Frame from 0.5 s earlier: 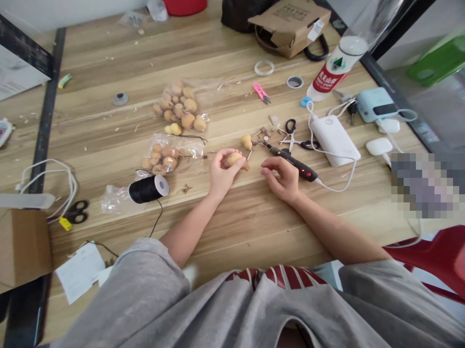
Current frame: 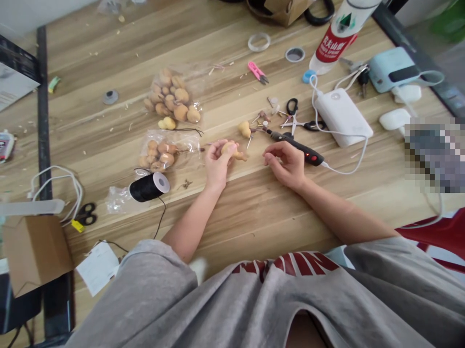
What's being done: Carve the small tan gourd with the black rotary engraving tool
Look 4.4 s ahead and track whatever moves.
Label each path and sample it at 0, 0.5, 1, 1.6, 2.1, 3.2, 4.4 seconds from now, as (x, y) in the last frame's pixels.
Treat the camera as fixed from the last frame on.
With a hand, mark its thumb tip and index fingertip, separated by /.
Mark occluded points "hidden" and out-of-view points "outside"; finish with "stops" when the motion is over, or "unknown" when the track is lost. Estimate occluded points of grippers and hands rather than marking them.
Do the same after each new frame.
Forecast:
left hand: (236, 144)/(227, 142) (242, 146)/(233, 144) (239, 146)/(232, 144) (243, 147)/(238, 143) (244, 149)/(242, 144) stops
right hand: (266, 155)/(267, 155) (266, 156)/(268, 155) (246, 152)/(243, 153) (243, 155)/(238, 139) (244, 156)/(235, 146) stops

